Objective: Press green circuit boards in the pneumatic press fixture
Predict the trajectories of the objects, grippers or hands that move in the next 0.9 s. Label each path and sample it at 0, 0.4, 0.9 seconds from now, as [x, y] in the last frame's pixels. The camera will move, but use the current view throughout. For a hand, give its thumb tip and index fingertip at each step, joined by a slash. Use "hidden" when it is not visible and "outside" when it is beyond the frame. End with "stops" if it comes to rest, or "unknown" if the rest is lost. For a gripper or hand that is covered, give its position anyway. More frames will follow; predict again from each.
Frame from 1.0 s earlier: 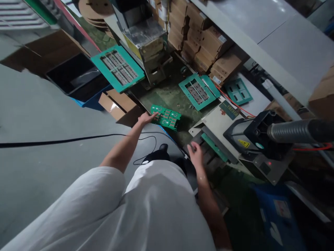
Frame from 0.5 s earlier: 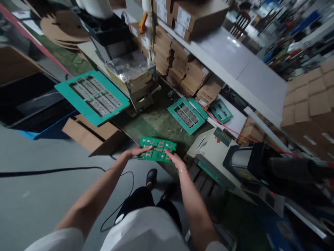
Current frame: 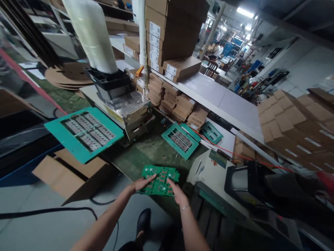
teal press fixture plate: [214, 202] [214, 202] [212, 227]
left hand: [156, 175]/[156, 183] [157, 173]/[155, 181] [146, 177]/[144, 176]
right hand: [167, 179]/[163, 182] [164, 181]/[162, 180] [204, 223]/[205, 214]

